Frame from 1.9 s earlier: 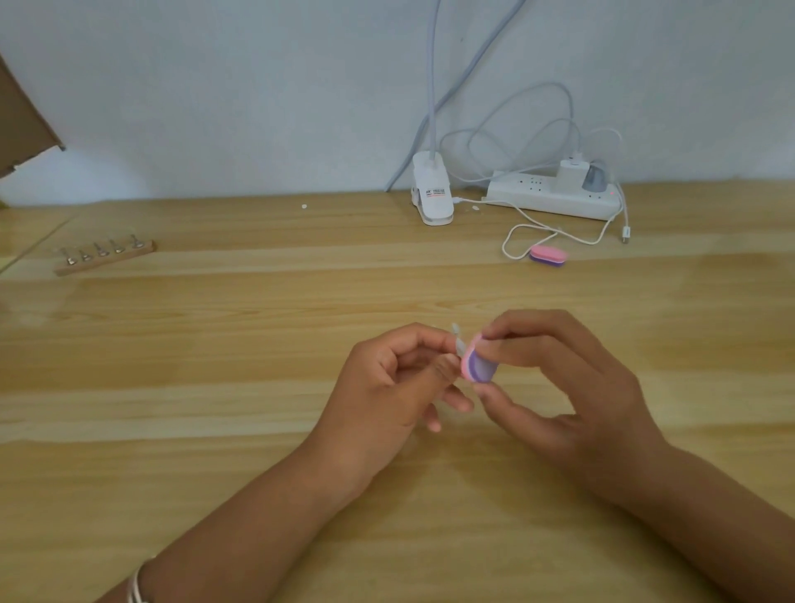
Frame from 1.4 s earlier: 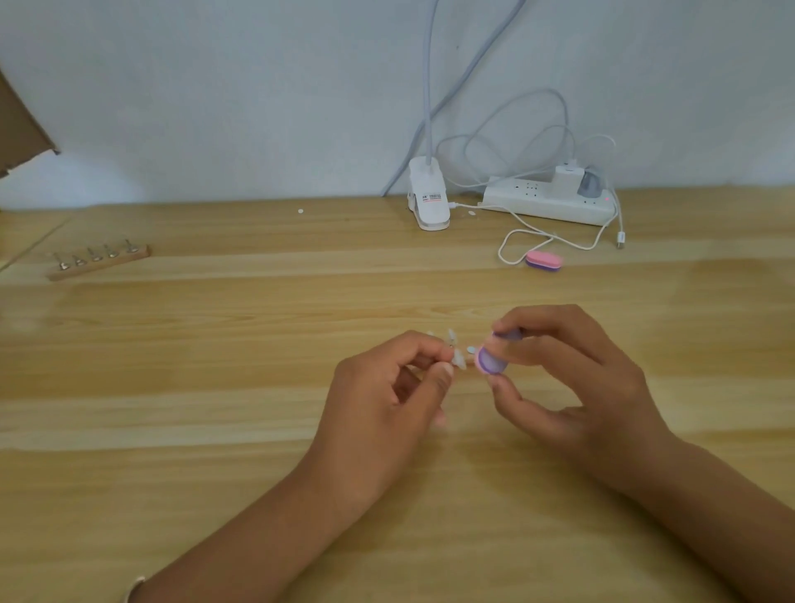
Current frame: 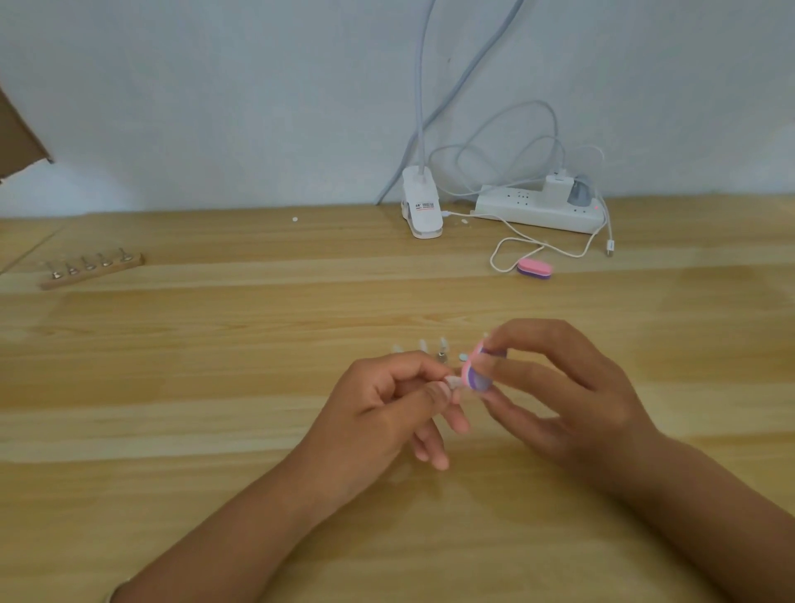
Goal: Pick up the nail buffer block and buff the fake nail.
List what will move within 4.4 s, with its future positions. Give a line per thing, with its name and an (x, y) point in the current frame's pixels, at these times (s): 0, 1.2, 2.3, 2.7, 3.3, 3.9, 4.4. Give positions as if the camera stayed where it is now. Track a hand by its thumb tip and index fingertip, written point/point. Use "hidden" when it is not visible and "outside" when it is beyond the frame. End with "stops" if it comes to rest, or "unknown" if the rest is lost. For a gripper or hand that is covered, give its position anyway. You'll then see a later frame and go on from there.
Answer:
pink and purple nail buffer block: (479, 368) (531, 365) (534, 359) (525, 360) (512, 385) (537, 390) (486, 371)
clear fake nail on metal peg: (453, 382) (459, 376) (473, 353) (473, 355) (475, 351) (477, 346) hidden
clear fake nail on metal peg: (443, 348) (443, 348) (443, 348) (443, 348) (466, 368) (470, 376) (446, 358)
left hand: (449, 385)/(465, 398) (456, 380)/(464, 380) (418, 381)/(411, 367) (422, 389)/(414, 368) (422, 391)/(417, 371) (469, 393)/(472, 384) (448, 369)/(463, 353)
right hand: (483, 368)/(476, 354) (511, 380)/(495, 369) (481, 354)/(487, 350) (478, 357)/(487, 354) (469, 374)/(463, 361) (462, 389)/(455, 360) (507, 381)/(462, 359)

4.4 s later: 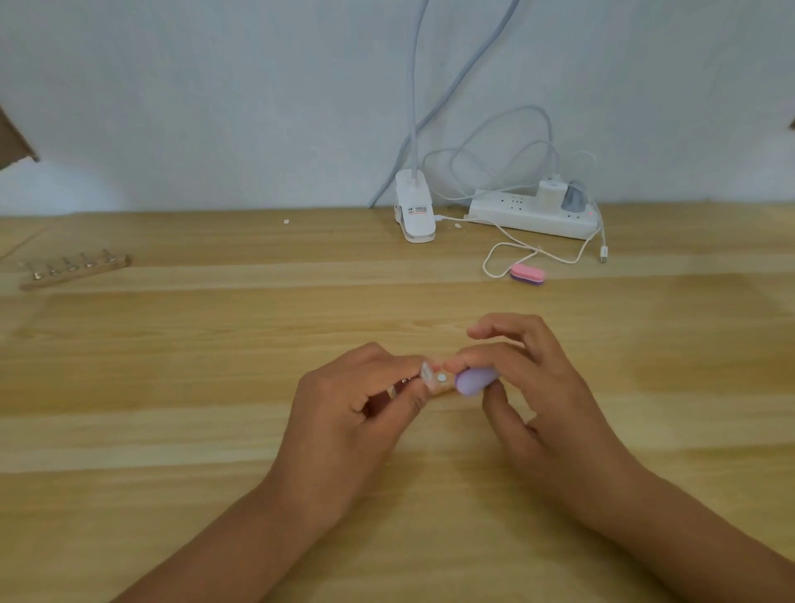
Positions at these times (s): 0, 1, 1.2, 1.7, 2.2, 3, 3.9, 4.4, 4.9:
pink and purple nail buffer block: (476, 379) (451, 389) (462, 375) (462, 376) (454, 381) (457, 377) (462, 382) (470, 364) (454, 378)
clear fake nail on metal peg: (426, 372) (433, 388) (434, 391) (433, 396) (423, 388) (428, 380) (427, 377) (426, 381) (419, 377)
left hand: (436, 378)/(451, 361) (435, 385)/(449, 400) (435, 388)/(447, 401) (436, 388)/(444, 411) (425, 382)/(442, 396) (425, 379)/(441, 396) (433, 384)/(456, 407) (423, 385)/(437, 420) (423, 378)/(441, 402)
right hand: (498, 390)/(451, 367) (467, 385)/(457, 364) (477, 378)/(464, 358) (479, 378)/(463, 354) (475, 379)/(458, 361) (478, 375)/(463, 354) (483, 371)/(469, 345) (492, 359)/(478, 333) (491, 364)/(455, 340)

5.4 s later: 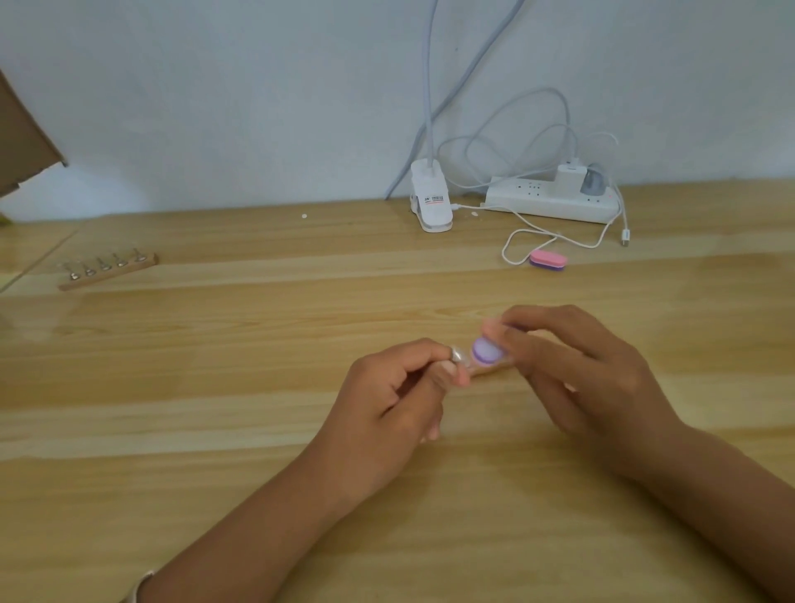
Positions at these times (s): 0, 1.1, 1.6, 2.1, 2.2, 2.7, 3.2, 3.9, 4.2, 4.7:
pink and purple nail buffer block: (489, 349) (500, 331) (469, 368) (501, 346) (470, 388) (483, 353) (479, 362) (461, 386) (467, 381) (460, 399)
left hand: (451, 363)/(469, 385) (458, 368)/(477, 385) (455, 356)/(469, 396) (454, 362)/(466, 401) (455, 368)/(463, 403) (456, 373)/(464, 363) (460, 375)/(464, 372) (471, 375)/(471, 382) (471, 379)/(472, 383) (476, 380)/(486, 377)
right hand: (521, 345)/(492, 317) (526, 333)/(512, 301) (508, 355)/(479, 326) (527, 335)/(496, 322) (499, 364)/(458, 354) (515, 349)/(485, 329) (512, 357)/(477, 336) (498, 371)/(466, 354) (503, 363)/(472, 352) (498, 379)/(463, 364)

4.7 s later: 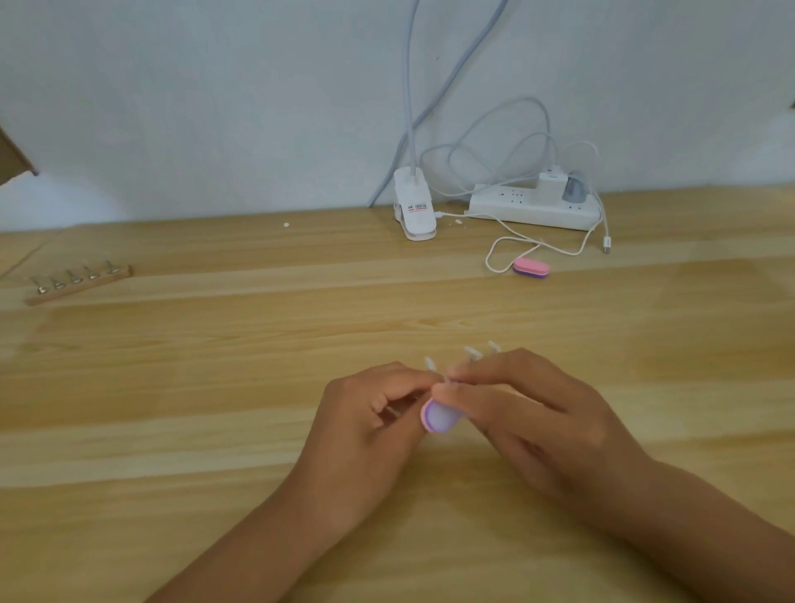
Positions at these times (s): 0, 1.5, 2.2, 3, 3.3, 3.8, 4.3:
pink and purple nail buffer block: (442, 413) (445, 399) (459, 390) (477, 368) (469, 372) (453, 400) (485, 343)
left hand: (457, 395)/(467, 391) (432, 367)/(459, 383) (442, 381)/(449, 429) (436, 376)/(426, 414) (433, 377)/(426, 417) (441, 377)/(450, 419) (438, 373)/(451, 402)
right hand: (480, 391)/(445, 377) (474, 379)/(442, 359) (490, 367)/(453, 354) (500, 360)/(472, 337) (499, 358)/(470, 339) (487, 375)/(453, 356) (506, 349)/(486, 318)

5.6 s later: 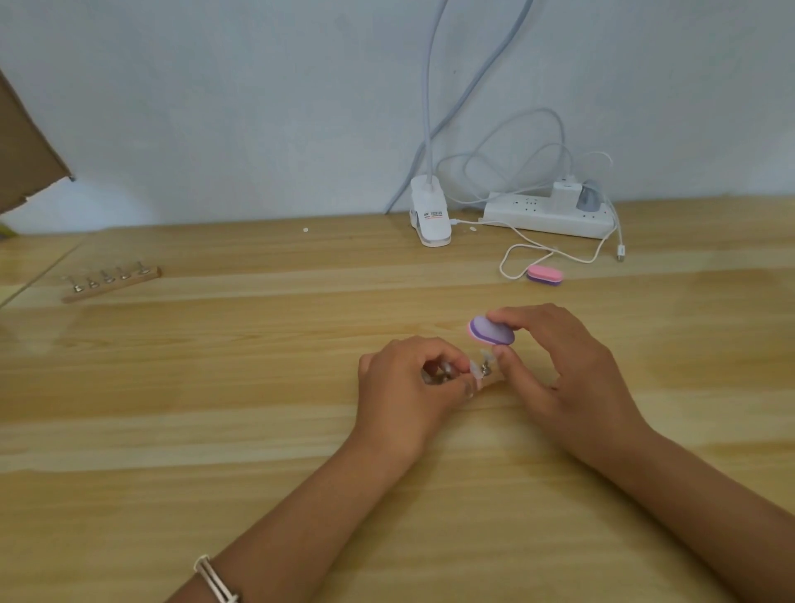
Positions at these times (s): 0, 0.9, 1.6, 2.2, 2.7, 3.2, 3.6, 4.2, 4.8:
pink and purple nail buffer block: (491, 331) (478, 369) (483, 372) (510, 354) (476, 398) (474, 393) (497, 374) (469, 373) (454, 389)
clear fake nail on metal peg: (476, 372) (442, 410) (444, 408) (444, 408) (443, 408) (442, 402) (442, 409) stops
clear fake nail on metal peg: (446, 370) (446, 370) (446, 370) (424, 404) (424, 403) (422, 403) (420, 396) (441, 389) hidden
wooden nail display stand: (481, 383) (452, 418) (448, 420) stops
left hand: (489, 378)/(479, 371) (438, 421)/(447, 415) (423, 416)/(428, 405) (424, 415)/(427, 410) (425, 412)/(433, 407) (427, 410)/(430, 408) (416, 393)/(418, 387) (437, 389)/(448, 392) (445, 389)/(452, 390)
right hand: (503, 350)/(491, 317) (486, 386)/(473, 357) (488, 389)/(477, 359) (508, 370)/(493, 341) (448, 403)/(440, 390) (443, 398)/(451, 387) (462, 376)/(458, 358) (482, 375)/(457, 348) (474, 382)/(453, 354)

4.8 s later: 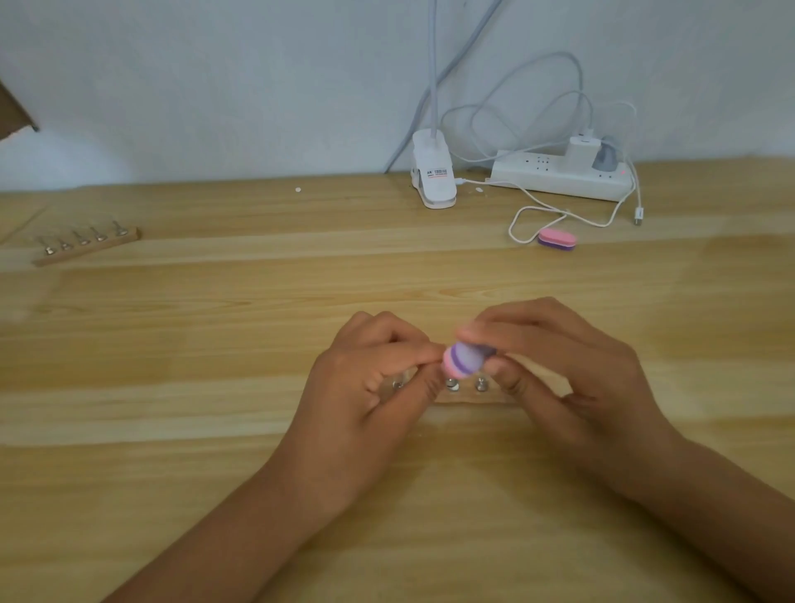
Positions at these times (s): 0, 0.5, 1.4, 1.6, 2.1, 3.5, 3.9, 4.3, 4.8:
pink and purple nail buffer block: (466, 359) (468, 361) (445, 387) (486, 335) (461, 370) (469, 351) (457, 365) (469, 354) (456, 373)
left hand: (456, 360)/(463, 361) (450, 361)/(457, 378) (459, 370)/(476, 374) (449, 363)/(465, 377) (459, 364)/(479, 357) (452, 357)/(459, 360) (453, 359)/(468, 358) (446, 355)/(466, 372) (454, 354)/(467, 372)
right hand: (488, 352)/(466, 321) (487, 351)/(464, 326) (474, 367)/(454, 336) (506, 333)/(486, 308) (490, 359)/(466, 331) (495, 348)/(470, 317) (491, 351)/(459, 328) (497, 345)/(473, 319) (489, 359)/(454, 334)

